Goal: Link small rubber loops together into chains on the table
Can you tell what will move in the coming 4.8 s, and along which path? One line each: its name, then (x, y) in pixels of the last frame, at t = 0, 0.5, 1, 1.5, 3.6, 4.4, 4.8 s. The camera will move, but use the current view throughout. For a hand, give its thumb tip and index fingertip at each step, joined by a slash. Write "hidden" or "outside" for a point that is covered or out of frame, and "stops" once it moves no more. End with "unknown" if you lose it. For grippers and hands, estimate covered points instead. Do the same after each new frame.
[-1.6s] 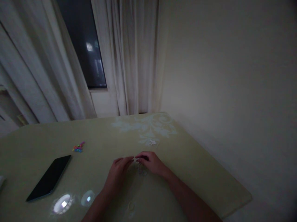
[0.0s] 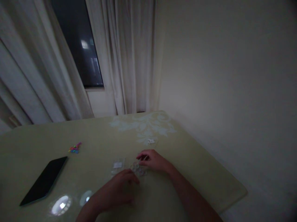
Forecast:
left hand: (130, 196)/(137, 184) (130, 185)/(135, 181) (129, 176)/(134, 168) (131, 168)/(136, 166) (90, 202)/(90, 195) (128, 170)/(133, 170) (130, 169)/(134, 169)
right hand: (139, 164)/(137, 159) (137, 170)/(133, 165) (140, 176)/(135, 161) (137, 165)/(135, 166) (136, 169)/(134, 163) (139, 167)/(136, 160) (138, 168)/(138, 164)

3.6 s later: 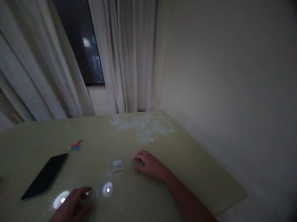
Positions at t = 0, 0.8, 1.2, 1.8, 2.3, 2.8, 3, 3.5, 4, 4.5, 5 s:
pile of small rubber loops: (132, 168) (135, 164) (136, 165) (135, 165) (138, 169) (135, 169) stops
bunch of light blue rubber loops: hidden hidden hidden hidden hidden hidden (130, 162) (129, 164) (127, 164) (127, 164) (125, 165)
left hand: (89, 198)/(90, 191) (127, 169)/(133, 168) (129, 167)/(133, 168) (126, 169)/(134, 166) (131, 171)/(135, 171) (130, 163)/(133, 162) (130, 161)/(131, 161) (131, 162)/(129, 164) (130, 161)/(127, 165) (131, 161)/(129, 162) (130, 160)/(121, 167)
right hand: (135, 168)/(133, 162) (138, 166)/(136, 159) (138, 167)/(137, 163) (139, 166)/(137, 165) (141, 168)/(141, 167) (141, 164)/(138, 164) (141, 169)/(138, 169) (137, 163)/(138, 161) (141, 162)/(140, 162) (143, 161)/(142, 162) (141, 159)/(139, 159)

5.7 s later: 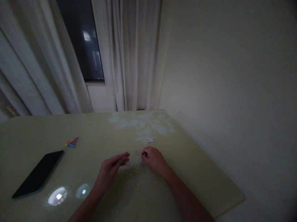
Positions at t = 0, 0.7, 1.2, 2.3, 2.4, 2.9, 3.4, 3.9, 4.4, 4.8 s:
bunch of light blue rubber loops: (121, 162) (127, 163) (129, 163) (126, 162) (127, 162) (126, 163) (126, 162) (127, 163) (121, 157) (120, 156)
left hand: (125, 158)/(128, 154) (130, 162)/(130, 159) (130, 163)/(132, 160) (129, 160)/(129, 156) (129, 160)/(131, 155) (127, 161)/(126, 162) (128, 161)/(128, 160) (129, 162)/(130, 158) (124, 156)/(124, 154) (121, 155)/(122, 154)
right hand: (143, 156)/(142, 157) (135, 159)/(135, 158) (131, 161)/(132, 161) (131, 157)/(132, 158) (130, 158)/(131, 158) (133, 159)/(133, 158) (133, 165)/(132, 165) (132, 161)/(132, 161) (138, 152)/(137, 153) (140, 154)/(139, 154)

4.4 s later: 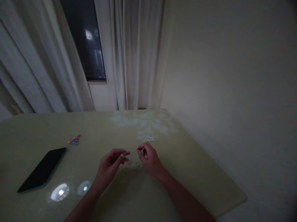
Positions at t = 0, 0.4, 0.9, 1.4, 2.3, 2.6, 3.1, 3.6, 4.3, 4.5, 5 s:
bunch of light blue rubber loops: (123, 155) (122, 155) (127, 159) (129, 163) (130, 163) (128, 162) (123, 156) (125, 158) (129, 161) (128, 160) (127, 160)
left hand: (126, 154)/(126, 153) (123, 154)/(123, 153) (127, 158)/(128, 158) (131, 162)/(131, 163) (132, 162)/(133, 161) (130, 161)/(130, 162) (125, 156)/(124, 155) (127, 157)/(127, 157) (130, 162)/(131, 161) (129, 161)/(128, 162) (129, 159)/(130, 160)
right hand: (139, 151)/(138, 152) (141, 153)/(140, 153) (147, 166)/(146, 168) (138, 159)/(139, 158) (132, 163)/(134, 162) (137, 154)/(139, 155) (143, 155)/(143, 156) (143, 156)/(143, 157) (134, 161)/(135, 159) (137, 159)/(137, 158) (140, 166)/(138, 165)

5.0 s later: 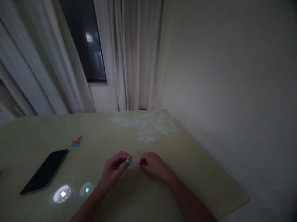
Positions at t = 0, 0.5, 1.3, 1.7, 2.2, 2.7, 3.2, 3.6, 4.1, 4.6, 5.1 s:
bunch of light blue rubber loops: (129, 161) (130, 168) (127, 164) (131, 167) (130, 164) (125, 163) (130, 164) (129, 163) (129, 161) (132, 159) (130, 155)
left hand: (130, 160)/(132, 161) (131, 166)/(131, 165) (129, 162)/(128, 162) (133, 166)/(132, 167) (131, 163)/(131, 163) (127, 161)/(125, 161) (131, 163)/(131, 162) (130, 162)/(130, 160) (130, 161)/(130, 160) (132, 161)/(134, 157) (117, 158)/(116, 145)
right hand: (141, 167)/(140, 166) (141, 168)/(141, 168) (142, 169)/(141, 167) (136, 163)/(139, 162) (134, 163)/(136, 164) (128, 177)/(128, 176) (134, 160)/(136, 162) (132, 162)/(134, 164) (129, 166)/(132, 160) (133, 161)/(133, 162) (131, 158)/(132, 157)

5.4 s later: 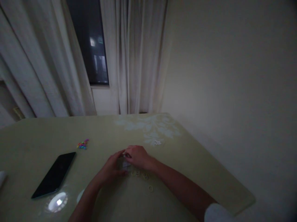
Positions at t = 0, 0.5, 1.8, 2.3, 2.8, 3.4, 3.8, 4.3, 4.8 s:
left hand: (124, 170)/(126, 151) (124, 172)/(126, 152) (136, 166)/(137, 167) (143, 165)/(144, 162) (140, 161)/(136, 162) (146, 165)/(145, 161) (146, 165)/(143, 167) (142, 163)/(140, 164) (140, 160)/(137, 161)
right hand: (125, 158)/(126, 158) (125, 167)/(124, 167) (144, 175)/(142, 173) (143, 162)/(143, 165) (148, 176)/(146, 174) (146, 164)/(147, 166) (146, 164)/(146, 166) (147, 174)/(147, 170) (150, 190)/(147, 185)

